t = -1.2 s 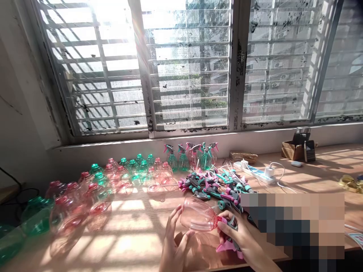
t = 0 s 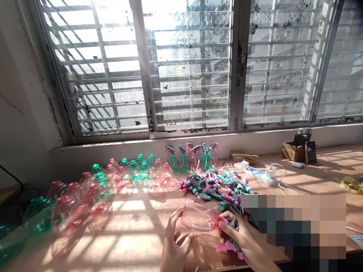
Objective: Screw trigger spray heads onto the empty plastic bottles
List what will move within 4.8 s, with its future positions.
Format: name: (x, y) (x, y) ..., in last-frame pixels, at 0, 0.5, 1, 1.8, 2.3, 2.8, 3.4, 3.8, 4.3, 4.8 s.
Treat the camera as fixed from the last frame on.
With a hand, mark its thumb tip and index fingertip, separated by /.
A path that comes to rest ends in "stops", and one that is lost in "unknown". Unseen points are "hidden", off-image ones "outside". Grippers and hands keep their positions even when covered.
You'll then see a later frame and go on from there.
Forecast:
left hand: (192, 229)/(183, 212) (190, 229)/(183, 211) (191, 230)/(183, 211) (189, 230)/(181, 212) (191, 231)/(181, 212) (193, 232)/(182, 211) (192, 232)/(182, 211) (188, 228)/(182, 210) (188, 227)/(182, 209) (184, 224)/(181, 212)
right hand: (219, 222)/(221, 223) (219, 223)/(220, 224) (219, 223)/(220, 224) (216, 233)/(217, 224) (217, 233)/(217, 226) (219, 228)/(219, 224) (218, 226)/(219, 223) (219, 223)/(220, 224) (217, 228)/(218, 224) (216, 232)/(216, 226)

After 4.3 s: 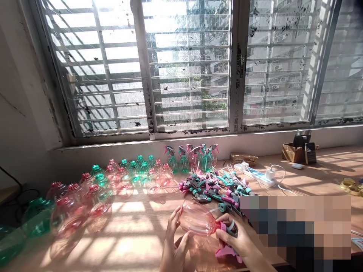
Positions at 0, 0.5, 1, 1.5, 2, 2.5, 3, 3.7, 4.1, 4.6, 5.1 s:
right hand: (217, 230)/(218, 226) (217, 234)/(217, 227) (217, 234)/(218, 226) (218, 225)/(220, 223) (219, 225)/(220, 224) (220, 222)/(220, 222) (220, 225)/(219, 223) (219, 225)/(220, 223) (219, 226)/(219, 224) (217, 231)/(217, 224) (218, 231)/(218, 225)

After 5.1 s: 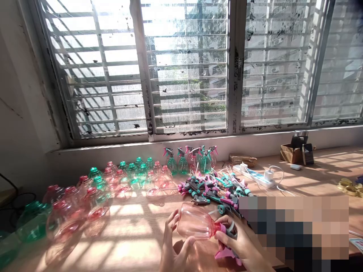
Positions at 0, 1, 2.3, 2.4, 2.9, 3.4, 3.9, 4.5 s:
left hand: (187, 234)/(180, 215) (189, 235)/(183, 216) (184, 231)/(181, 218) (181, 229)/(181, 219) (186, 232)/(179, 218) (193, 240)/(180, 215) (192, 237)/(181, 219) (192, 235)/(181, 216)
right hand: (217, 233)/(217, 228) (221, 221)/(221, 226) (216, 236)/(217, 230) (215, 235)/(217, 231) (216, 236)/(217, 229) (217, 233)/(217, 228) (218, 231)/(219, 227) (216, 234)/(217, 229)

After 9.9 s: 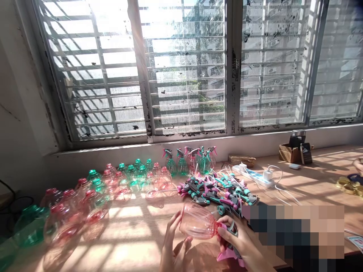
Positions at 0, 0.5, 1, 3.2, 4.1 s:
right hand: (219, 227)/(218, 227) (218, 230)/(217, 228) (217, 229)/(218, 229) (216, 234)/(217, 230) (216, 236)/(217, 231)

